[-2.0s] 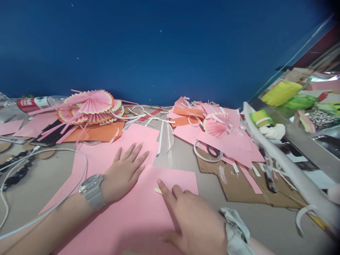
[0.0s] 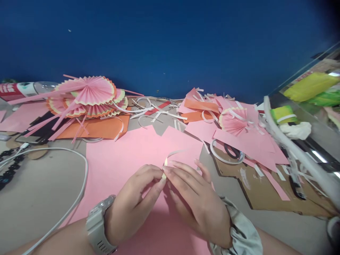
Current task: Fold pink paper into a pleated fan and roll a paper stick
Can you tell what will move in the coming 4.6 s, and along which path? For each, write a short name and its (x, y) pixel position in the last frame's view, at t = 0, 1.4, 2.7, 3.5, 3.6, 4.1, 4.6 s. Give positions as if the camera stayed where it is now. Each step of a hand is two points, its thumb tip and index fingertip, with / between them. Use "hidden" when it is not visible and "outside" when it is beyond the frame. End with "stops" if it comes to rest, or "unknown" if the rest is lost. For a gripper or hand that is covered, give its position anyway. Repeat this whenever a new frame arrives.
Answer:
left hand: (164, 182)/(171, 184) (160, 177)/(168, 179) (159, 175)/(163, 184) (160, 175)/(164, 182) stops
right hand: (177, 188)/(163, 170) (173, 189)/(162, 170) (169, 187)/(161, 169) (171, 185)/(160, 169) stops

